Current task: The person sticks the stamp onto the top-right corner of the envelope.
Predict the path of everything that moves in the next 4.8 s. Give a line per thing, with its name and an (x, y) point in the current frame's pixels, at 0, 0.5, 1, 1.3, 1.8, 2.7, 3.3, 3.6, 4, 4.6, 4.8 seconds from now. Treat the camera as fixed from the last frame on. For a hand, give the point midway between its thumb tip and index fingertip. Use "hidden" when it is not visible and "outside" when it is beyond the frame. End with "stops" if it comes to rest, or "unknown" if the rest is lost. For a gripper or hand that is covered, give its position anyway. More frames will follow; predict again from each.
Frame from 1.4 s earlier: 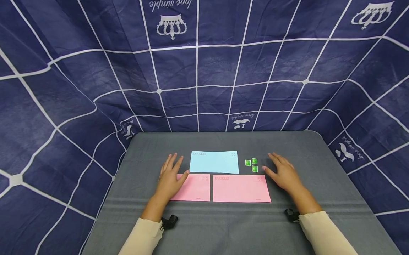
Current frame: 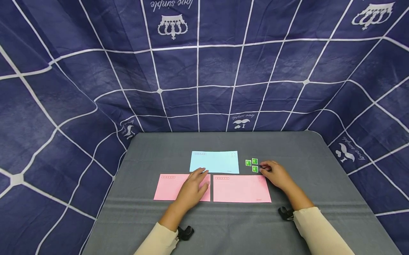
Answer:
left hand: (206, 179) (214, 184) (220, 189) (223, 192) (225, 193) (228, 194) stops

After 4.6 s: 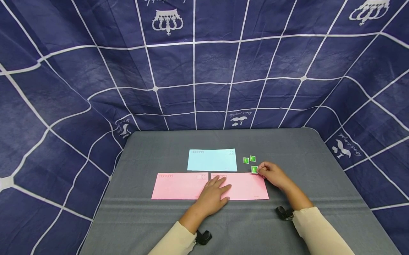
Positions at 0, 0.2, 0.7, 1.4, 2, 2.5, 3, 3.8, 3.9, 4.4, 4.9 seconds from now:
green postage stamp: (254, 169) (255, 171) (254, 173) (253, 176) stops

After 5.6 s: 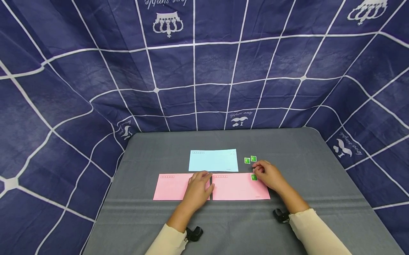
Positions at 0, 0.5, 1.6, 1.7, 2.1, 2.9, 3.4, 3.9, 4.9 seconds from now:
left hand: (211, 182) (203, 181) (190, 183) stops
right hand: (253, 171) (254, 167) (251, 164) (251, 163) (251, 162) (249, 161) (250, 162) (250, 161) (243, 162)

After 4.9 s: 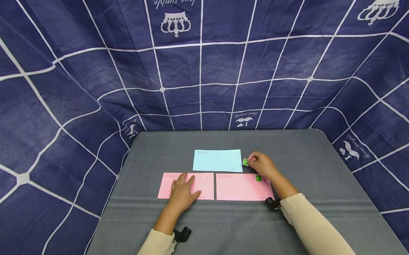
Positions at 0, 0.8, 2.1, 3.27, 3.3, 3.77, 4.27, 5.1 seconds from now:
green postage stamp: (246, 162) (239, 164) (224, 169) (214, 172) (214, 172) (211, 174) (207, 175) (205, 177)
right hand: (248, 162) (240, 165) (225, 169) (215, 172) (215, 172) (211, 174) (208, 176) (205, 176)

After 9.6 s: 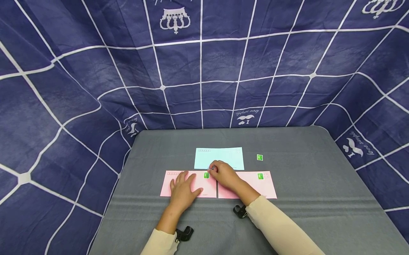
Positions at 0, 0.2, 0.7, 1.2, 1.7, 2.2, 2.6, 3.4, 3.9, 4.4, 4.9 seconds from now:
left hand: (196, 184) (196, 183) (193, 175) (195, 169) (199, 165) (204, 163) (207, 162) (209, 161) stops
right hand: (207, 172) (209, 171) (214, 167) (220, 166) (229, 164) (238, 162) (244, 161) (259, 158) (263, 158) stops

